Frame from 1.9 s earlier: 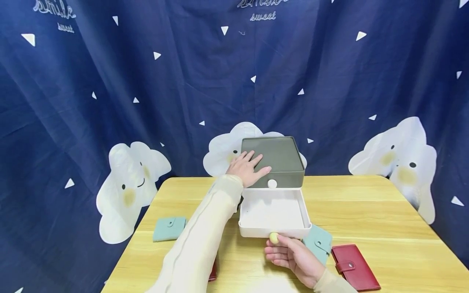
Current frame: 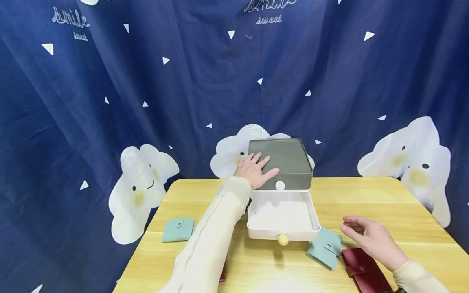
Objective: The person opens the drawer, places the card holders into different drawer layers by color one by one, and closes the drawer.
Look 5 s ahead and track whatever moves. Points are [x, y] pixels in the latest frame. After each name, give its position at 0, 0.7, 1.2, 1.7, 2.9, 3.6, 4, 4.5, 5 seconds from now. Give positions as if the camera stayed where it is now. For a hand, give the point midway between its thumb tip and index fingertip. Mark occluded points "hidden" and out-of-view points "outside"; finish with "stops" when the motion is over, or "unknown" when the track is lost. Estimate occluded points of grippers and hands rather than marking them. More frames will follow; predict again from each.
light teal card holder: [325, 247] [325, 247] [324, 246] [323, 247] [324, 240] [325, 228] [327, 223] stops
right hand: [342, 224] [330, 237] [329, 242] [327, 244] [328, 237] [328, 226] [329, 221] stops

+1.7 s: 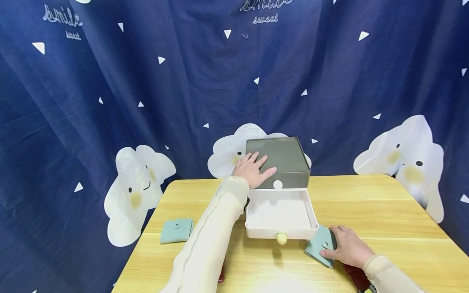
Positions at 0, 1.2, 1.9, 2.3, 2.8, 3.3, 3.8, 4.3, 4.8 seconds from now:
light teal card holder: [322, 246] [322, 239] [323, 226] [324, 222] [325, 222] [325, 221] [325, 217] [328, 216] [334, 219]
right hand: [324, 242] [326, 235] [325, 225] [327, 219] [327, 219] [326, 218] [325, 212] [330, 208] [336, 211]

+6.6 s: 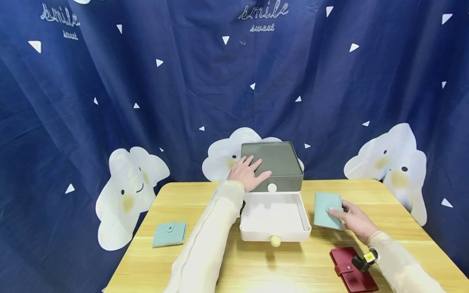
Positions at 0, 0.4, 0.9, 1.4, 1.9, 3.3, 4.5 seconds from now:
light teal card holder: [328, 211] [327, 206] [327, 201] [316, 199] [305, 205] [269, 212] [259, 210]
right hand: [329, 207] [329, 202] [329, 199] [318, 197] [310, 204] [274, 208] [262, 206]

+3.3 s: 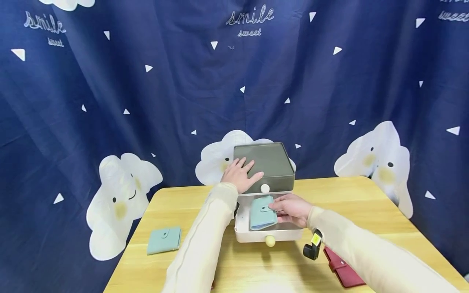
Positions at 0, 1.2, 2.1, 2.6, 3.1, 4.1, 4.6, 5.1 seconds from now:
light teal card holder: [262, 212] [252, 211] stops
right hand: [267, 208] [256, 207] [256, 209] [259, 208] [261, 207] [278, 165] [272, 165] [271, 166]

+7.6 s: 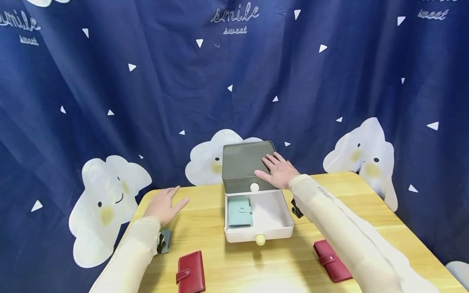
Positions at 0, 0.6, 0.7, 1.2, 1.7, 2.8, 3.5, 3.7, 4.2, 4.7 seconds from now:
light teal card holder: [164, 241] [164, 241] [164, 241] [159, 241] [156, 244] [159, 244] [157, 248] [158, 248] [159, 252] [170, 237]
left hand: [181, 193] [165, 222] [164, 227] [161, 246] [159, 246] [162, 244] [159, 241] [161, 241] [158, 246] [162, 232]

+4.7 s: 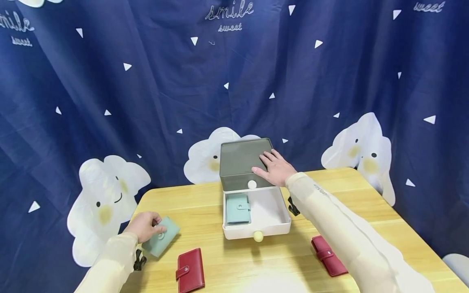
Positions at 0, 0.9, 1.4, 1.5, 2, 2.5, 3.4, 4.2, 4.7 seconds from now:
light teal card holder: [161, 237] [179, 218] [191, 209] [192, 208] [209, 205] [232, 205] [256, 207] [267, 208] [271, 207]
left hand: [160, 230] [171, 210] [181, 201] [183, 201] [200, 198] [223, 197] [249, 201] [257, 198] [262, 204]

